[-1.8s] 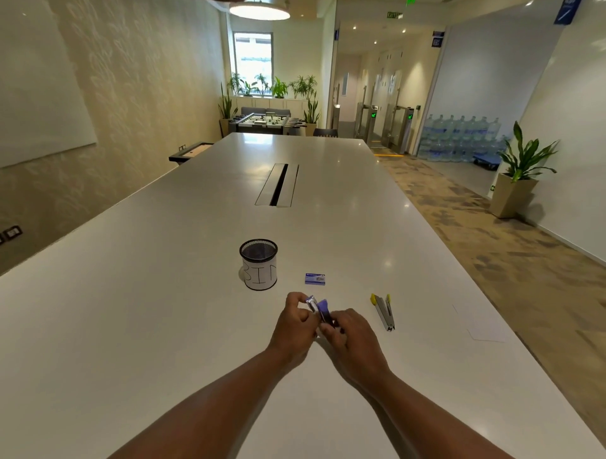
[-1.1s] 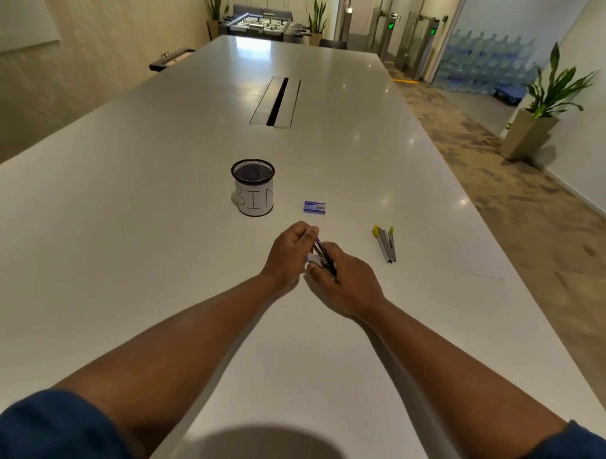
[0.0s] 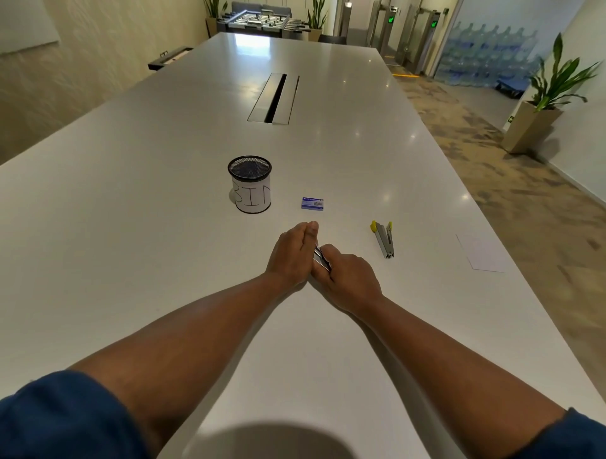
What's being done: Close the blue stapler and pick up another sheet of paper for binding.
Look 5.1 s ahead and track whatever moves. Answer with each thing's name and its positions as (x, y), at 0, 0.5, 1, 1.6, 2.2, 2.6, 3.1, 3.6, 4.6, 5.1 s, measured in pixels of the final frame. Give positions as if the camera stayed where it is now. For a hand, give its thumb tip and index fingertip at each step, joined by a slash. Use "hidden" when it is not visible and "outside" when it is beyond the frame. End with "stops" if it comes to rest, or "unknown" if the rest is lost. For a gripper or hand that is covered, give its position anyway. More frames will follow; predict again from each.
blue stapler: (321, 257) (321, 259) (321, 260) (320, 258) (349, 257) (457, 259) (533, 274) (536, 275) (368, 211) (373, 214)
small white sheet of paper: (480, 253) (480, 253) (480, 253) (480, 253) (480, 253) (480, 253) (485, 253) (487, 255) (332, 211) (334, 218)
left hand: (312, 222)/(313, 244) (311, 222)/(313, 245) (309, 222)/(311, 244) (308, 223)/(313, 245) (321, 236)/(332, 243) (419, 248)/(424, 261) (488, 267)/(470, 239) (490, 258)/(484, 239) (317, 178)/(332, 208) (317, 221)/(319, 213)
right hand: (311, 259)/(325, 262) (310, 260)/(326, 265) (310, 260)/(329, 267) (310, 259)/(326, 266) (345, 270)/(353, 272) (450, 274)/(450, 268) (515, 282)/(519, 288) (517, 283)/(523, 285) (343, 210)/(340, 205) (348, 226)/(343, 221)

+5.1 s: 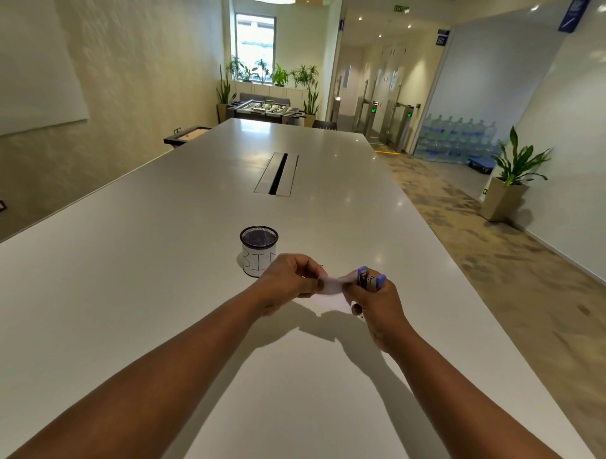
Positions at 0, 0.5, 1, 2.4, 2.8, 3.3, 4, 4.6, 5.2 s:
blue stapler: (369, 281) (374, 264) (383, 262) (364, 259) (363, 256) (364, 257) (363, 259) (368, 259) (365, 264)
small white sheet of paper: (335, 284) (334, 272) (335, 262) (342, 276) (339, 276) (338, 279) (338, 282) (337, 277) (333, 280)
left hand: (320, 286)/(322, 279) (318, 271)/(314, 261) (321, 263)/(322, 264) (328, 265)/(327, 267) (328, 265)/(327, 259) (328, 264)/(330, 256) (328, 266)/(329, 258) (331, 258)/(330, 256) (323, 253)/(324, 268)
right hand: (348, 291)/(343, 287) (353, 273)/(362, 270) (364, 253)/(361, 262) (339, 259)/(340, 264) (340, 261)/(347, 260) (340, 258)/(347, 263) (341, 261)/(350, 269) stops

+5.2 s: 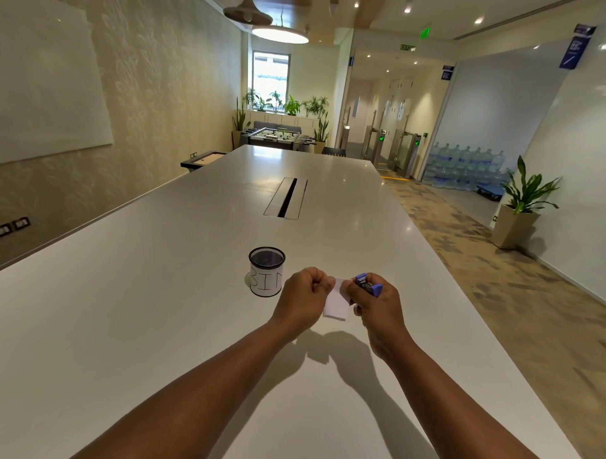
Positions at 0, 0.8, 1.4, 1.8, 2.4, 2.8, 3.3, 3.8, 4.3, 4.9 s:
blue stapler: (367, 286) (373, 287) (381, 293) (377, 302) (382, 297) (366, 315) (359, 323) (357, 325) (355, 327) (346, 319)
small white sheet of paper: (336, 301) (336, 292) (341, 294) (332, 292) (336, 284) (333, 283) (335, 291) (339, 293) (341, 297) (314, 294)
left hand: (328, 274)/(328, 289) (325, 286)/(321, 308) (327, 289)/(323, 285) (327, 276)/(316, 271) (320, 277)/(322, 278) (321, 291)/(322, 279) (328, 301)/(327, 286) (324, 291)/(320, 280) (327, 292)/(325, 284) (300, 292)/(299, 287)
right hand: (348, 282)/(350, 288) (351, 278)/(352, 284) (354, 283)/(358, 288) (343, 295)/(346, 297) (350, 292)/(350, 293) (338, 307)/(335, 300) (336, 304)/(334, 294) (336, 296)/(331, 292) (337, 296)/(334, 295) (335, 317)/(339, 317)

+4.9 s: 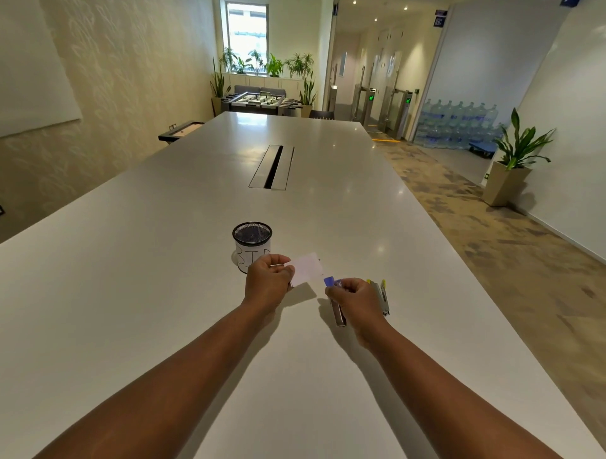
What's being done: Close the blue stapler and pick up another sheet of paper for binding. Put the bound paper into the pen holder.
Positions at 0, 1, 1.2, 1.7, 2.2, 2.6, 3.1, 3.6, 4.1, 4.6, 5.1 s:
blue stapler: (335, 302) (336, 288) (333, 281) stops
small white sheet of paper: (304, 269) (310, 277) (316, 287) (325, 287) (318, 289) (317, 292) stops
left hand: (289, 268)/(288, 263) (294, 273)/(297, 268) (300, 283)/(308, 278) (314, 281)/(318, 286) (317, 293)/(313, 280) (315, 290)/(313, 282) (318, 293)/(316, 280) (318, 293)/(315, 281) (320, 298)/(316, 283) (321, 299)/(316, 285) (319, 292)/(316, 285)
right hand: (327, 291)/(331, 290) (332, 286)/(342, 274) (328, 296)/(331, 277) (335, 288)/(336, 282) (334, 296)/(331, 290) stops

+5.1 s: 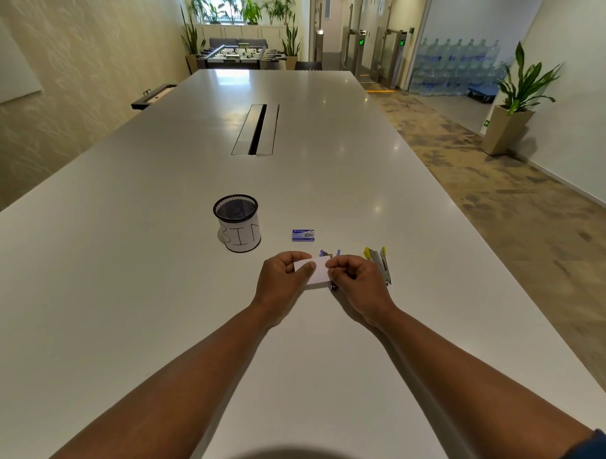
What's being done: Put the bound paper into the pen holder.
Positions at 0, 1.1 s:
small white sheet of paper: (315, 271) (319, 247)
left hand: (314, 268)/(311, 260) (263, 277)/(271, 262)
right hand: (332, 270)/(327, 265) (339, 253)/(337, 246)

